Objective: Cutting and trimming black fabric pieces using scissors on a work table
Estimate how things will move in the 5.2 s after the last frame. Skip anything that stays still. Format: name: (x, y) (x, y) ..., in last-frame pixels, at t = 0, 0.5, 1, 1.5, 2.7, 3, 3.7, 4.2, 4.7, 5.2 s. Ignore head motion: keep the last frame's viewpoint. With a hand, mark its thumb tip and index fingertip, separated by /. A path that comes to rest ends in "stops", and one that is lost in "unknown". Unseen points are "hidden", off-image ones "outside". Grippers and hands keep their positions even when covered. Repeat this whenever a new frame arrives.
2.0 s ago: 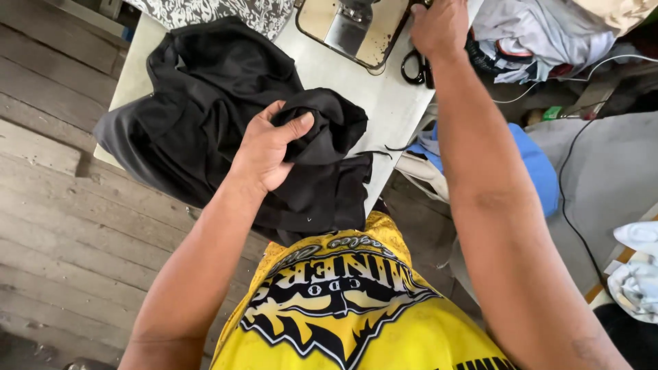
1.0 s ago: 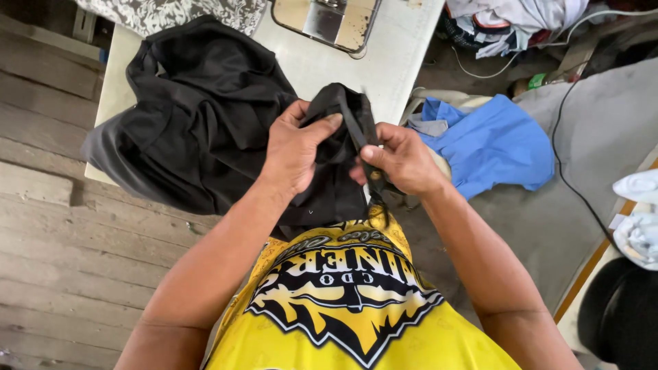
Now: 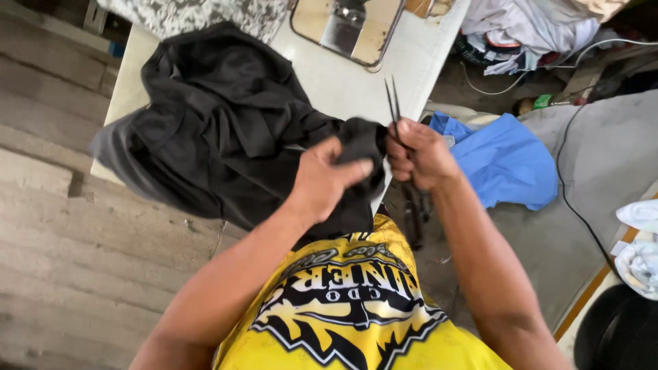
black tailor's scissors: (405, 170) (386, 169) (384, 156) (442, 72) (423, 73) stops
large black garment: (231, 128) (234, 135) (231, 137) (237, 146) (245, 147) (241, 146) (241, 143) (231, 146) (228, 147) (226, 156)
small black fabric piece: hidden hidden hidden hidden hidden hidden hidden hidden (369, 219) (393, 213)
left hand: (369, 160)/(352, 153) (358, 153)/(333, 153) (339, 149)/(324, 146) (311, 185)/(313, 174) (374, 163)/(375, 147) (381, 174)/(379, 180) (381, 152)/(366, 158) (377, 168)/(369, 172) (373, 183)/(367, 192) (396, 191)/(385, 188)
right hand: (400, 127)/(392, 144) (364, 147)/(366, 146) (363, 140)/(369, 134) (436, 37)/(435, 23) (392, 183)/(391, 165) (393, 189)/(393, 172) (377, 165)/(389, 157) (382, 177)/(383, 177) (384, 199)/(385, 206) (409, 171)/(410, 166)

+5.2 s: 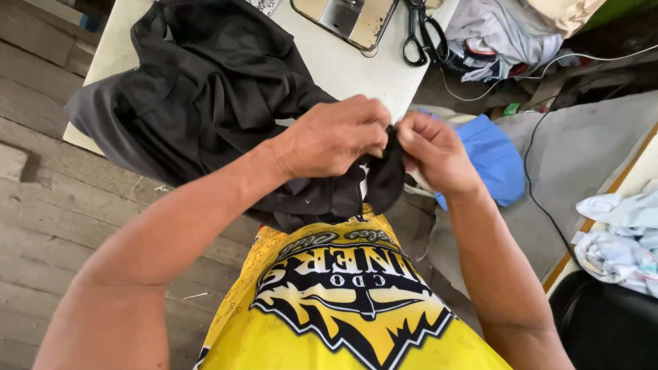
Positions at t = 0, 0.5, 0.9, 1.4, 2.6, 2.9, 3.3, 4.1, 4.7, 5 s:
large black garment: (221, 108) (221, 88) (211, 84) (210, 84) (201, 98) (211, 95) (223, 112) (224, 117) (213, 102) (226, 109)
small black fabric piece: (385, 177) (393, 159) (399, 187) (401, 174) (388, 223) (394, 180) (368, 192) (388, 215) (386, 195) (401, 220)
left hand: (392, 146)/(380, 145) (367, 123)/(366, 130) (335, 138)/(340, 145) (355, 131)/(354, 139) (312, 207)/(311, 224) (375, 186)/(328, 177) (354, 185)/(341, 178) (360, 229)/(353, 191) (378, 174)/(369, 172) (313, 212)/(308, 216)
right hand: (401, 135)/(402, 131) (379, 138)/(386, 134) (430, 169)/(429, 169) (391, 153)/(392, 138) (407, 242)/(430, 248) (394, 171)/(398, 161) (365, 176)/(374, 174) (401, 224)/(427, 242) (389, 190)/(406, 197) (405, 254)/(434, 264)

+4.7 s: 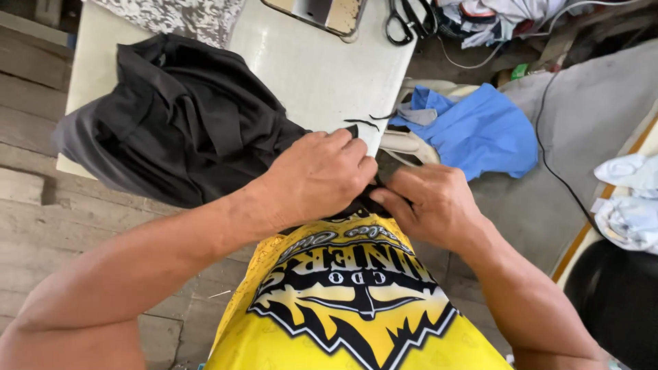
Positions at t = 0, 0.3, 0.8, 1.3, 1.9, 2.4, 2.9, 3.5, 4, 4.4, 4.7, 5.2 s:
large black garment: (185, 123) (202, 127) (185, 123) (197, 125) (199, 131) (231, 179) (214, 140) (225, 140) (225, 140) (224, 151) (234, 151) (212, 150)
small black fabric piece: (374, 197) (393, 222) (409, 196) (396, 200) (375, 208) (480, 194) (431, 221) (380, 247) hidden hidden hidden hidden
left hand: (366, 175)/(356, 174) (305, 220)/(300, 224) (354, 187)/(370, 150) (370, 161)/(357, 171) (352, 204)/(347, 217) (275, 120)/(266, 116) (142, 44)/(159, 38) (373, 264)/(393, 195) outside (280, 145)/(266, 105) (236, 97)/(234, 94) (88, 51)/(108, 61)
right hand: (377, 193)/(396, 197) (398, 258)/(431, 265) (447, 185)/(454, 197) (389, 191)/(389, 166) (374, 219)/(379, 220) (493, 180)/(495, 187) (433, 218)/(438, 215) (406, 247)/(402, 221) (401, 209)/(392, 197) (402, 210)/(396, 197) (327, 194)/(329, 149) (410, 147)/(414, 144)

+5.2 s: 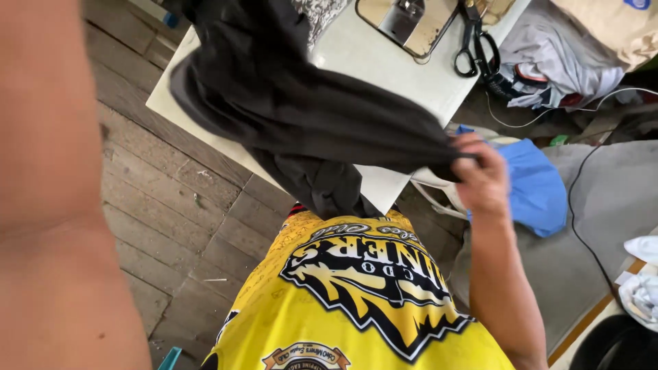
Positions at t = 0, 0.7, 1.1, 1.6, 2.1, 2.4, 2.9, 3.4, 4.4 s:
large black garment: (293, 108) (326, 89) (322, 82) (317, 68) (306, 57) (295, 52) (300, 41) (312, 40) (292, 53)
left hand: outside/(243, 13) (430, 148)/(428, 126) (397, 128)/(412, 133) (396, 106)/(406, 96) (383, 114)/(387, 94) (380, 114)/(382, 97) (334, 75)/(352, 62) (390, 121)/(408, 123) (410, 98)/(431, 100)
right hand: (455, 159)/(460, 156) (466, 135)/(468, 121) (428, 136)/(428, 125) (420, 107)/(425, 94) (390, 120)/(399, 114) (396, 116)/(403, 103) (402, 122)/(405, 101) (416, 106)/(418, 91) (438, 93)/(439, 82)

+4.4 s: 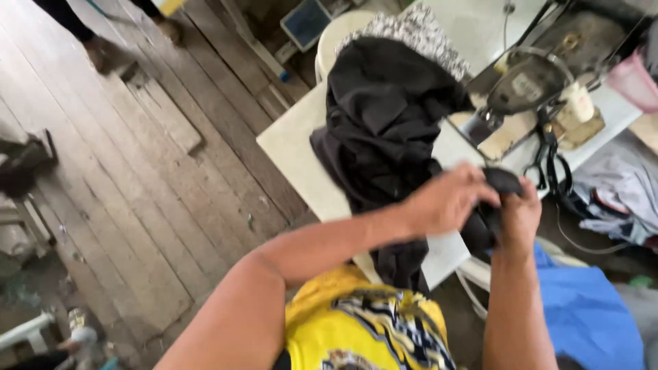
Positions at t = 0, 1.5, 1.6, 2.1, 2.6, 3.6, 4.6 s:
large black garment: (386, 134) (385, 158) (400, 163) (397, 174) (424, 213) (399, 185) (359, 167)
left hand: (478, 195)/(497, 202) (497, 209)/(490, 207) (505, 217)/(492, 215) (472, 192)/(499, 182) (490, 174)/(501, 168) (468, 164)/(454, 173) (444, 204)/(444, 202)
right hand: (505, 196)/(508, 186) (500, 227)/(510, 217) (493, 229)/(511, 220) (497, 220)/(497, 217) (561, 224)/(560, 231) (491, 201)/(486, 194) (453, 235)/(450, 234)

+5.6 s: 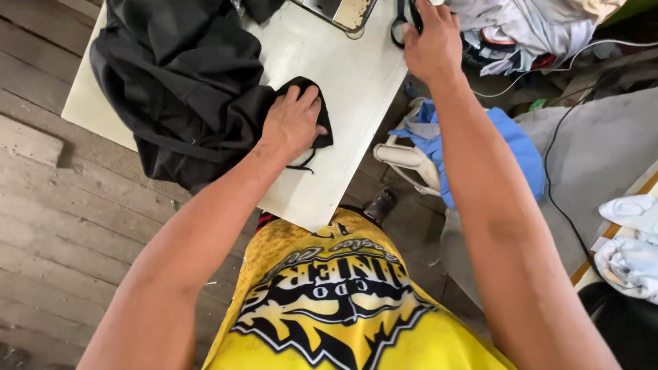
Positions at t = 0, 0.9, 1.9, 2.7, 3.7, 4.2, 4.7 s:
black tailor's scissors: (409, 21) (367, 199) (362, 187) (350, 180) (345, 176) (343, 169) (339, 166)
large black garment: (185, 87) (188, 105) (193, 120) stops
left hand: (326, 130)/(311, 110) (327, 139)/(316, 101) (327, 140)/(313, 101) (326, 140)/(312, 101) stops
right hand: (408, 26)/outside (382, 244)/(387, 245) (373, 238)/(387, 230) (356, 223)/(365, 216) (354, 220)/(371, 224) (352, 212)/(369, 212) (347, 207)/(363, 209)

